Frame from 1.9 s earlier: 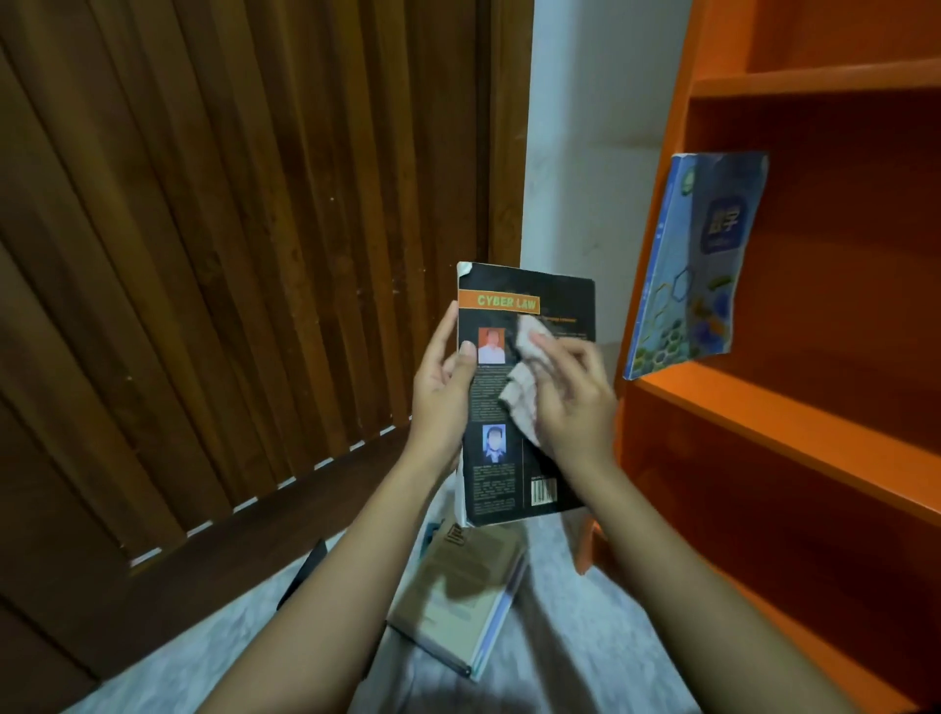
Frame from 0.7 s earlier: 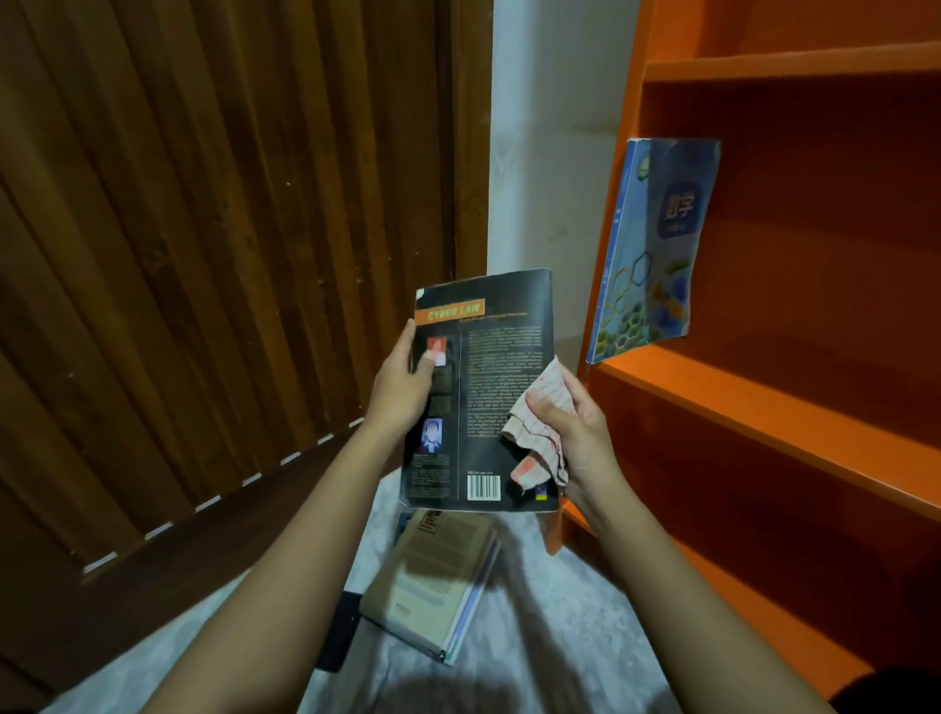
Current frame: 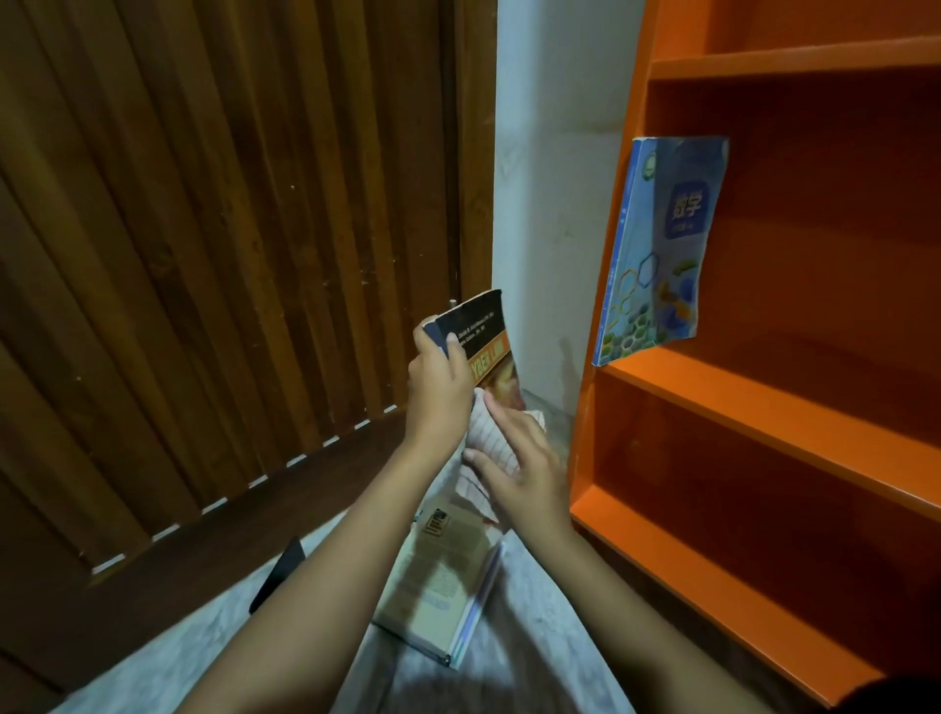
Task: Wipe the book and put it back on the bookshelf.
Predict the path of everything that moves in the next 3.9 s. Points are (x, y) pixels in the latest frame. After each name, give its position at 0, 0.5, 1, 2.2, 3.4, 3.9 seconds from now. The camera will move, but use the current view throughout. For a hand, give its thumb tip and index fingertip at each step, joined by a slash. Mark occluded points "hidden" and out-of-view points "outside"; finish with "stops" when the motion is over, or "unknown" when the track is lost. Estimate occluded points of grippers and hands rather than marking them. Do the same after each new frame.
black Cyber Law book: (482, 375) (512, 409) (487, 390) (655, 279) (670, 261) (664, 260)
white cloth with red stripes: (493, 449) (491, 340) (541, 391) (706, 331) (697, 324) (708, 314)
left hand: (452, 331)/(445, 322) (449, 291)/(440, 252) (422, 278)/(418, 252) (613, 171)/(614, 130) (653, 219)/(633, 157) (604, 230)/(595, 199)
right hand: (465, 450)/(481, 392) (510, 310)/(512, 265) (554, 360)/(560, 336) (703, 283)/(706, 264) (717, 296)/(719, 278) (725, 267)/(735, 250)

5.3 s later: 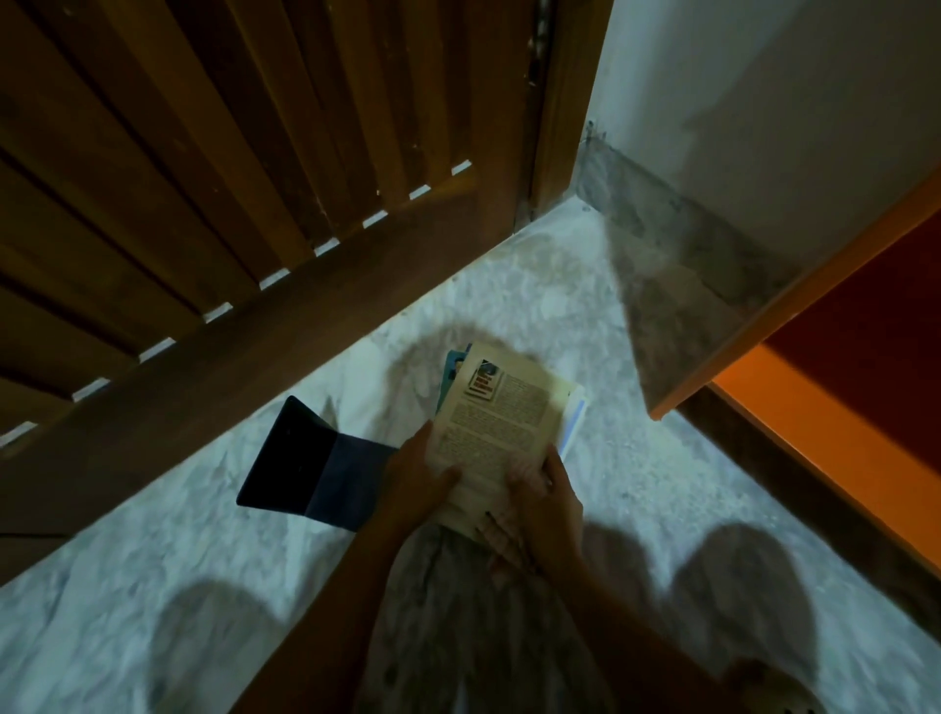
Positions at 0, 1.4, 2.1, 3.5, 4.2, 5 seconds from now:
white cloth with red stripes: (507, 533) (504, 528) (801, 184) outside outside hidden
pale green Kompilasi Hukum Telematika book: (493, 439) (474, 454) hidden hidden hidden hidden
left hand: (468, 459)/(446, 426) (443, 438)/(436, 402) (610, 255)/outside unknown
right hand: (510, 466)/(537, 442) (519, 459)/(526, 457) outside unknown

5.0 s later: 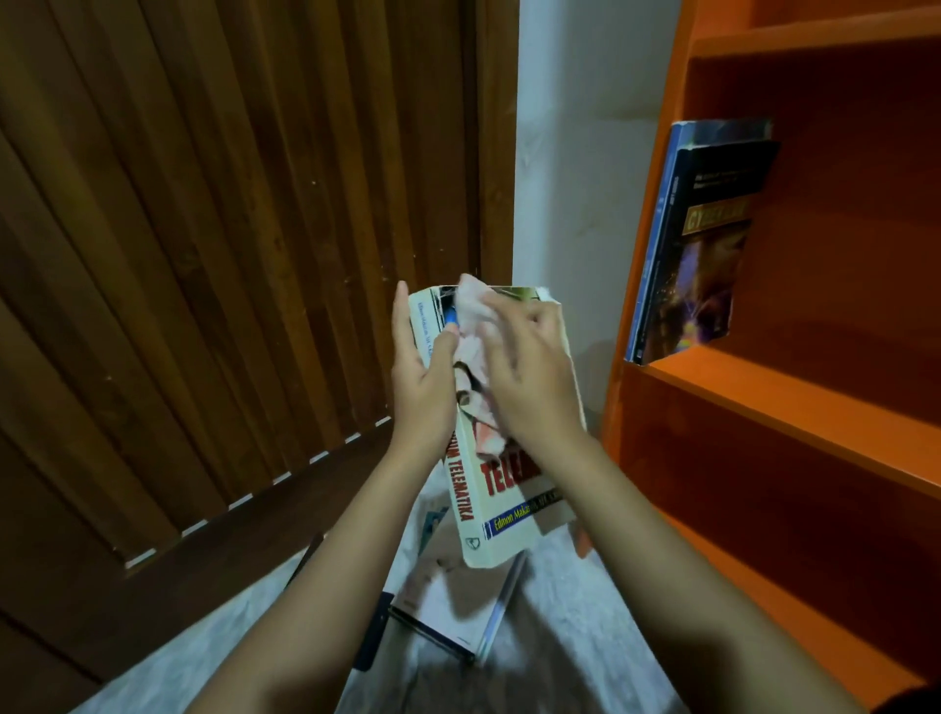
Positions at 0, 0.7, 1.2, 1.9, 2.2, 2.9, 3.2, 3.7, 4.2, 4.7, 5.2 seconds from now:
white cloth with red stripes: (476, 361) (499, 419) (548, 407) (795, 338) (755, 335) (751, 334) (769, 332) (751, 315) (559, 518) (502, 637) (478, 624)
pale green Kompilasi Hukum Telematika book: (497, 427) (435, 381) (461, 348) (746, 261) (718, 263) (714, 270) (722, 267) stops
white Allah book with veiled face: (456, 592) (456, 592) (456, 592) (456, 592) (456, 592) (456, 592) (456, 592) (456, 592) (456, 592) (462, 565) (467, 568)
left hand: (444, 328)/(401, 282) (378, 308)/(332, 280) (389, 266)/(349, 231) (715, 159)/(683, 113) (702, 190)/(668, 144) (720, 206)/(683, 150) (717, 202)/(690, 144) (641, 238)/(617, 202) (481, 464)/(467, 446) (429, 562)/(411, 555) (430, 579)/(417, 572)
right hand: (494, 320)/(485, 293) (509, 386)/(504, 358) (551, 367)/(561, 332) (779, 276)/(776, 276) (742, 284)/(740, 272) (764, 285)/(769, 272) (784, 278)/(792, 267) (768, 255)/(777, 238) (547, 478)/(549, 461) (478, 595)/(498, 576) (476, 574)/(494, 568)

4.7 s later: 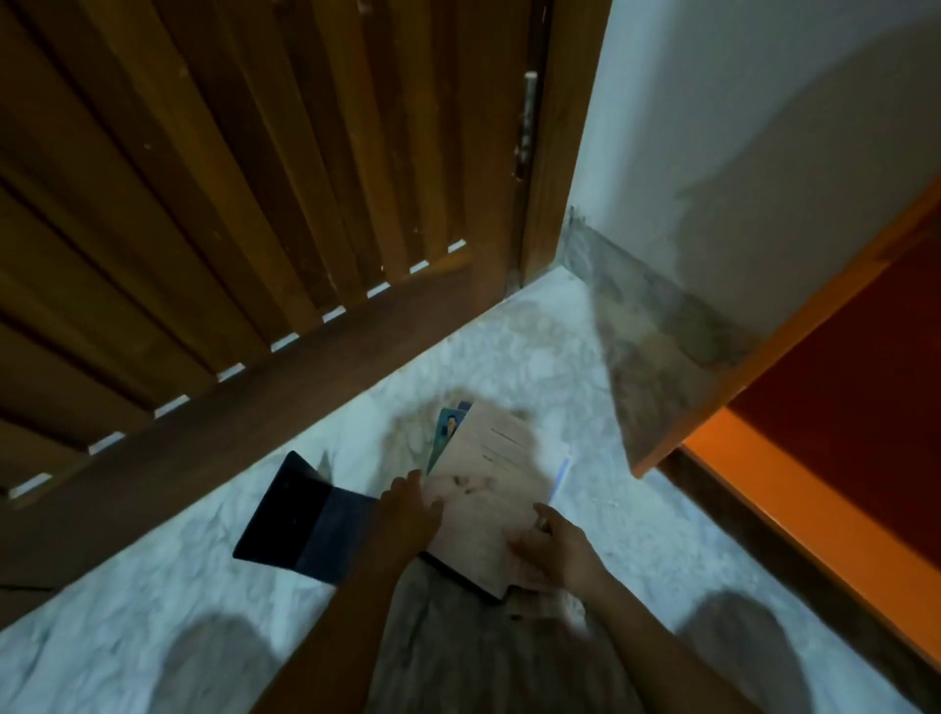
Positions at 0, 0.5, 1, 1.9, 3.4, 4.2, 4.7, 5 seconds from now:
white cloth with red stripes: (538, 592) (506, 567) (518, 579) (500, 574) (517, 541) (799, 466) (850, 472) (756, 523)
white Allah book with veiled face: (488, 498) (490, 492) (483, 494) (450, 486) hidden hidden hidden hidden
left hand: (444, 490)/(421, 473) (444, 503)/(427, 486) (449, 479)/(434, 466) (421, 458)/(421, 428) (318, 249)/(262, 159) (354, 211)/(299, 50) outside (697, 134)/outside
right hand: (509, 541)/(533, 507) (506, 508)/(528, 494) (511, 542)/(507, 514) (483, 528)/(483, 497) (572, 523)/(503, 468) (730, 477)/(757, 264) (719, 470)/outside (673, 542)/(805, 320)

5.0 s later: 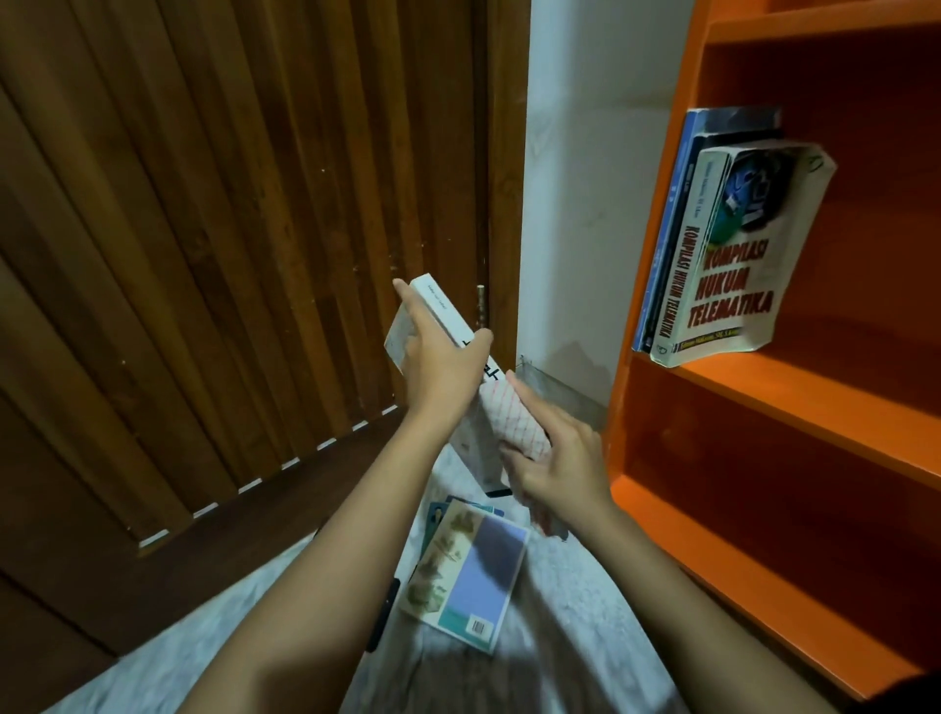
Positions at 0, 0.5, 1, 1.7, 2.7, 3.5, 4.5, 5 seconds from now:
white cloth with red stripes: (518, 427) (522, 429) (500, 323) (456, 483) (815, 317) (788, 288) (848, 303) (756, 353)
white Allah book with veiled face: (463, 380) (456, 369) (501, 386) (423, 354) (738, 312) (738, 265) (761, 257) (764, 255)
left hand: (484, 327)/(396, 279) (402, 294)/(357, 263) (426, 292)/(405, 258) (331, 335)/(304, 323) (703, 203)/(686, 150) (760, 225)/(726, 160) (777, 223)/(755, 149) (650, 299)/(635, 257)
right hand: (502, 444)/(509, 365) (527, 388)/(532, 359) (508, 281)/(499, 254) (465, 474)/(447, 441) (842, 224)/(837, 213) (803, 230)/(821, 207) (873, 240)/(896, 224) (747, 308)/(764, 289)

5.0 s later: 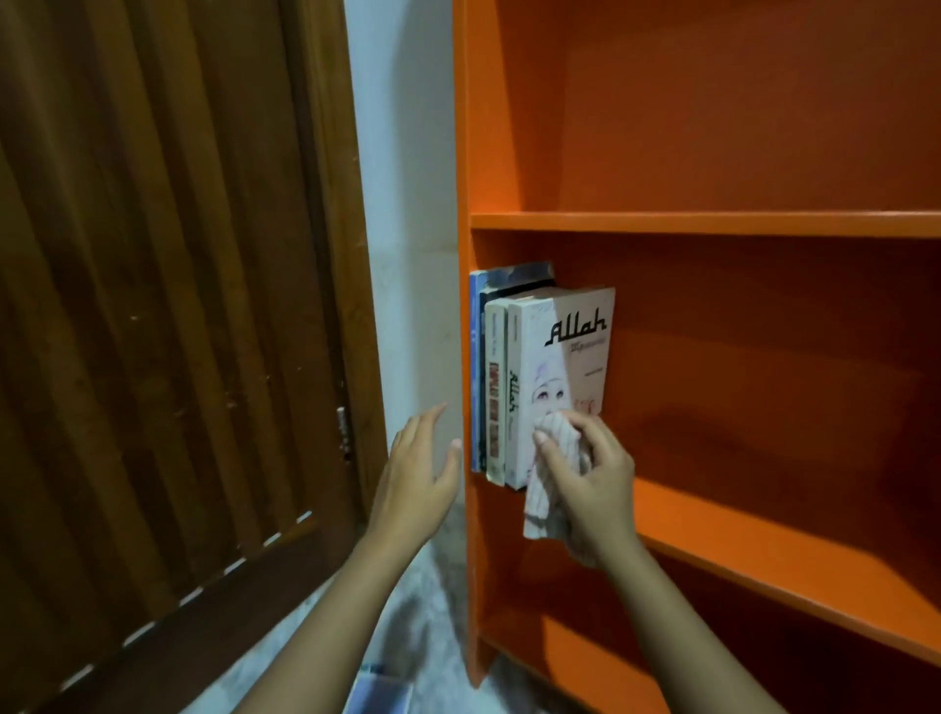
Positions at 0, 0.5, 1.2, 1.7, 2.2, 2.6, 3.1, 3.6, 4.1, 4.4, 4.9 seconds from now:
white cloth with red stripes: (550, 478) (405, 663) outside outside (382, 609) (290, 473) (300, 532) (251, 646) (379, 589) (384, 594) (344, 623)
cream and lavender illustrated book: (379, 696) (379, 696) outside (305, 699) (254, 592) (241, 606) (249, 553) (222, 527) (239, 541) (248, 566) (233, 575)
left hand: (460, 434)/(447, 394) (322, 644)/(318, 631) outside outside (230, 565)/(216, 522) (268, 528)/(254, 477) (252, 509)/(240, 460) (194, 509)/(174, 474) (195, 508)/(182, 464) (207, 537)/(185, 499) (294, 497)/(224, 457)
right hand: (538, 437)/(545, 420) (389, 646)/(391, 647) outside outside/(356, 709) (362, 550)/(373, 549) (290, 419)/(294, 407) (301, 472)/(300, 466) (265, 600)/(265, 587) (347, 546)/(374, 491) (346, 572)/(373, 496) (315, 606)/(320, 526)

